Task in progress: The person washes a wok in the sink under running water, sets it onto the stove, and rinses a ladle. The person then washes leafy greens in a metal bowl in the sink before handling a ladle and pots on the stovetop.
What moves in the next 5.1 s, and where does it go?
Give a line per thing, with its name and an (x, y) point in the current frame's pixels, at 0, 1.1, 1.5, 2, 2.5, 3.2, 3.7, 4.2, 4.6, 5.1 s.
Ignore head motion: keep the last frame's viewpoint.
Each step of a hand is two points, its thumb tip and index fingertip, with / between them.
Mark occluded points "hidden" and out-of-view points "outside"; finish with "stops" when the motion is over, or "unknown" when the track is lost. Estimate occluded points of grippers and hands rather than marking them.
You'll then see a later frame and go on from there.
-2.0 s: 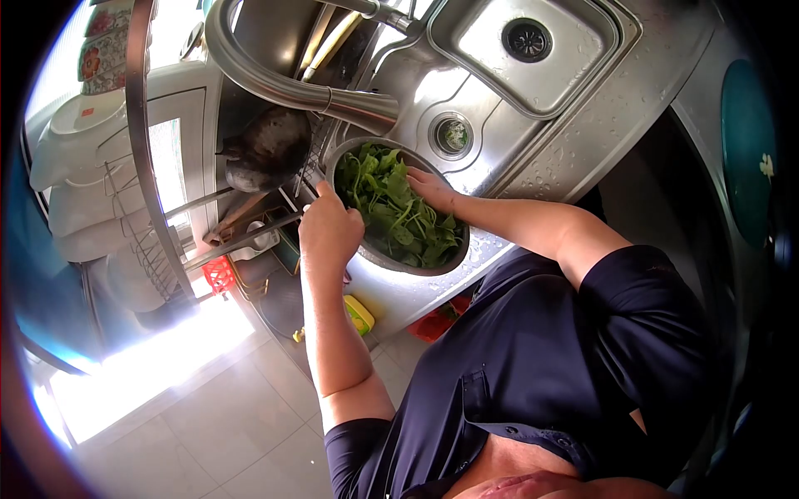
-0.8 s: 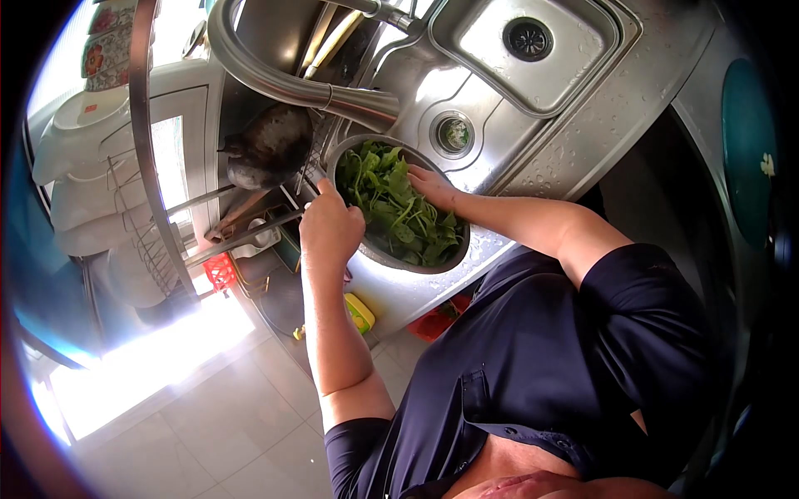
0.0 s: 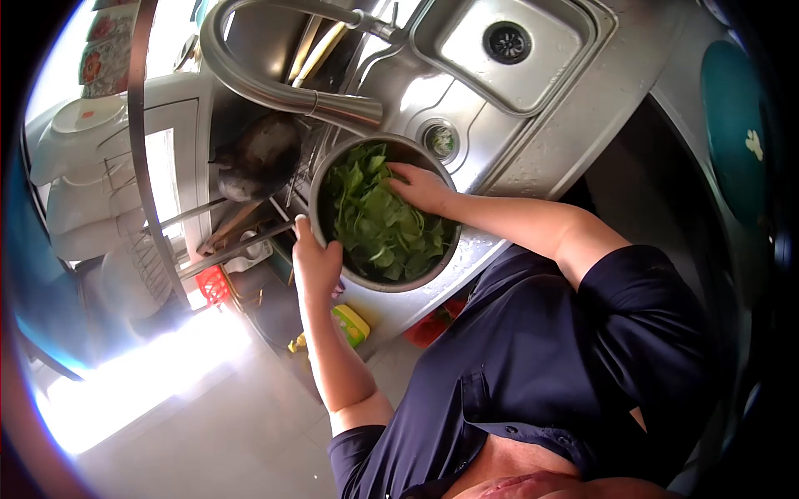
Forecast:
metal bowl of leafy greens: (386, 212) (651, 44) (665, 20) stops
left hand: (329, 243)/(315, 223) (635, 83)/(616, 73) (640, 77)/(622, 81) (626, 93)/(633, 122) (694, 161)/(684, 170) unknown

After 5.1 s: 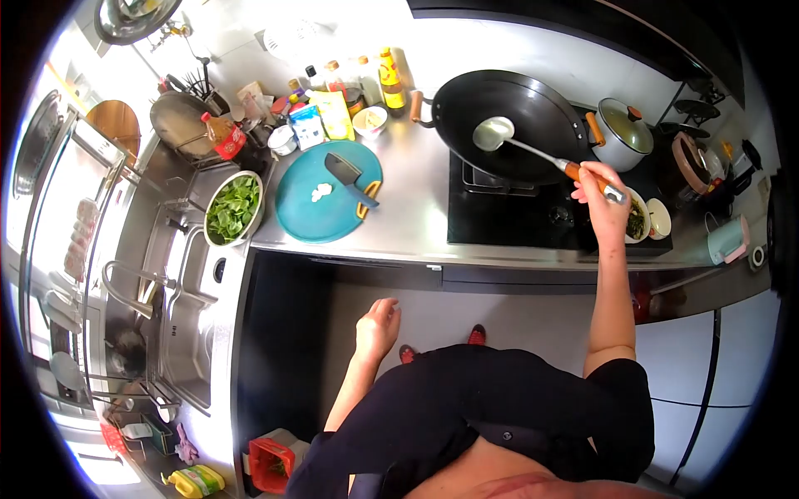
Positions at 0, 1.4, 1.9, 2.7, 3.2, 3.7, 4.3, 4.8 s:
steel ladle with wooden handle: (547, 157) (548, 175) (372, 199) (550, 176) (422, 214) (568, 168) (567, 169) (547, 148)
left hand: (398, 311)/(395, 303) (398, 337)/(397, 326) (390, 344)/(389, 332) (406, 336)/(405, 324) (472, 326)/(473, 313) (470, 330)/(465, 320) (442, 334)/(437, 323) (436, 334)/(434, 323)
right hand: (584, 170)/(582, 165) (587, 185)/(582, 182) (397, 261)/(387, 239) (579, 197)/(578, 191) (505, 281)/(508, 263) (595, 190)/(598, 181) (597, 175)/(597, 172) (583, 148)/(580, 150)

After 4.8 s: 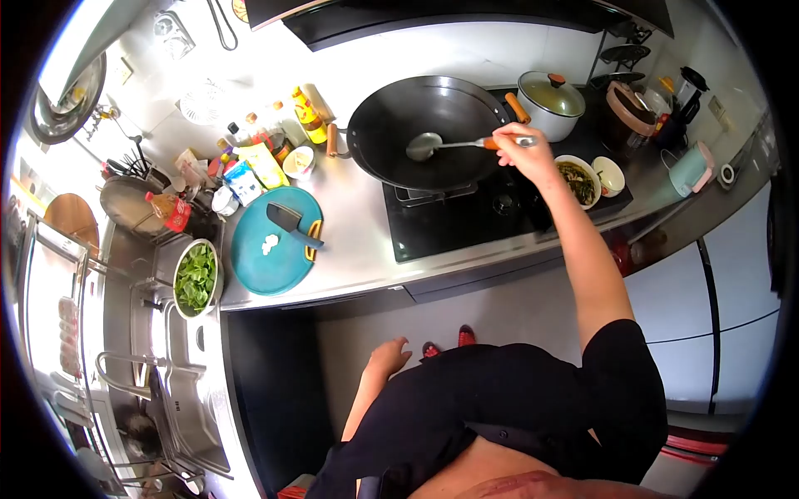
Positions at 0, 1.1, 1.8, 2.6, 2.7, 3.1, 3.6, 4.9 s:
steel ladle with wooden handle: (467, 145) (493, 152) (456, 180) (439, 183) (439, 183) (439, 183) (439, 183) (450, 173)
glass pot lid with knob: (552, 94) (552, 94) (552, 94) (556, 90) (551, 92) (597, 69) (654, 195) (652, 182)
left hand: (410, 353)/(406, 343) (411, 351)/(406, 340) (412, 349)/(408, 337) (469, 313)/(458, 306) (497, 303)/(486, 297) (520, 283)/(511, 278) (543, 273)/(535, 268) (478, 342)/(467, 335)
right hand: (497, 137)/(496, 139) (505, 187)/(506, 174) (496, 223)/(488, 218) (555, 87)/(556, 69) (548, 85)/(550, 78) (600, 59)/(602, 54) (656, 182)/(659, 177) (470, 211)/(466, 198)

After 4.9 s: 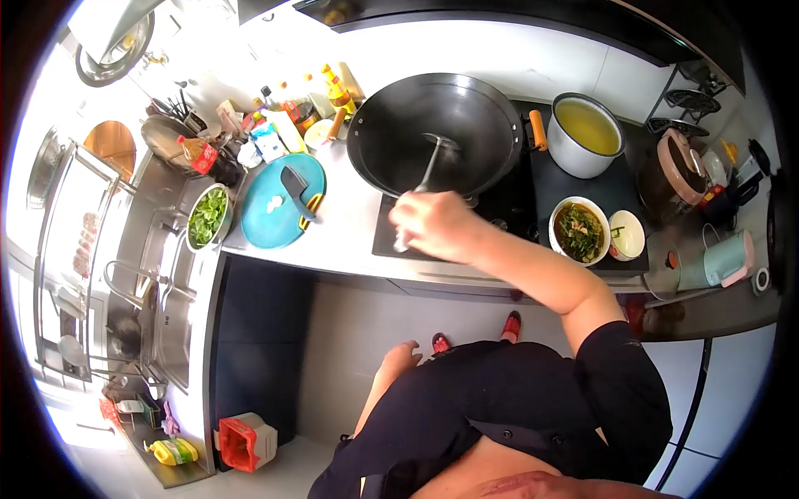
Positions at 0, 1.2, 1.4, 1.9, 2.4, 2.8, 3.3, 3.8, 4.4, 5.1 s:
steel ladle with wooden handle: (423, 186) (497, 151) (501, 167) (494, 154) (488, 192) (482, 192) stops
left hand: (421, 357)/(416, 346) (446, 340)/(440, 331) (448, 347)/(441, 338) (446, 347)/(439, 338) unknown
right hand: (406, 237)/(403, 222) (528, 182)/(528, 173) (540, 184)/(538, 177) (535, 161)/(531, 157) (531, 237)/(522, 224) (516, 242)/(513, 226) stops

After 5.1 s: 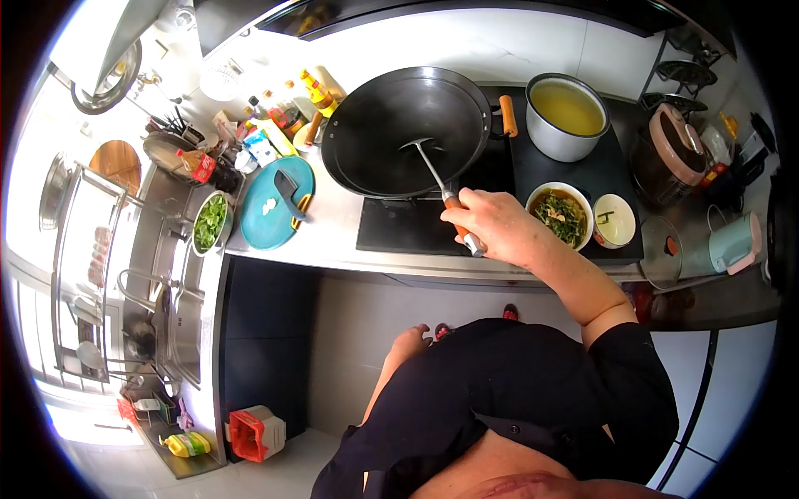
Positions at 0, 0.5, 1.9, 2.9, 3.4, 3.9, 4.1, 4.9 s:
steel ladle with wooden handle: (441, 185) (440, 185) (621, 129) (640, 110) (631, 108) (621, 83) (601, 66) (466, 132)
right hand: (466, 235)/(456, 219) (465, 232)/(459, 223) (663, 137)/(660, 137) (695, 113)/(686, 122) (686, 108)/(677, 120) (680, 77)/(672, 89) (662, 53)/(658, 68) (480, 166)/(473, 150)

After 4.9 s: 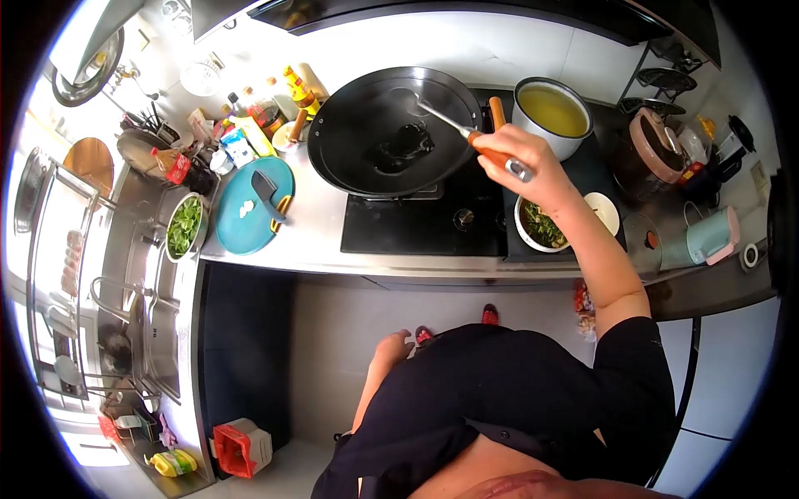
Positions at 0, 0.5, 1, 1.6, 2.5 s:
steel ladle with wooden handle: (463, 130) (448, 159) (431, 180) stops
glass pot lid with knob: (645, 245) (645, 245) (645, 245) (647, 246) (563, 105)
left hand: (413, 344)/(408, 336) (421, 341)/(415, 333) (424, 338)/(424, 330) (465, 320)/(461, 310) (455, 367)/(445, 361)
right hand: (488, 161)/(483, 146) (480, 194)/(475, 183) (497, 217)/(480, 196) (648, 241)/(654, 231) (559, 89)/(562, 84)

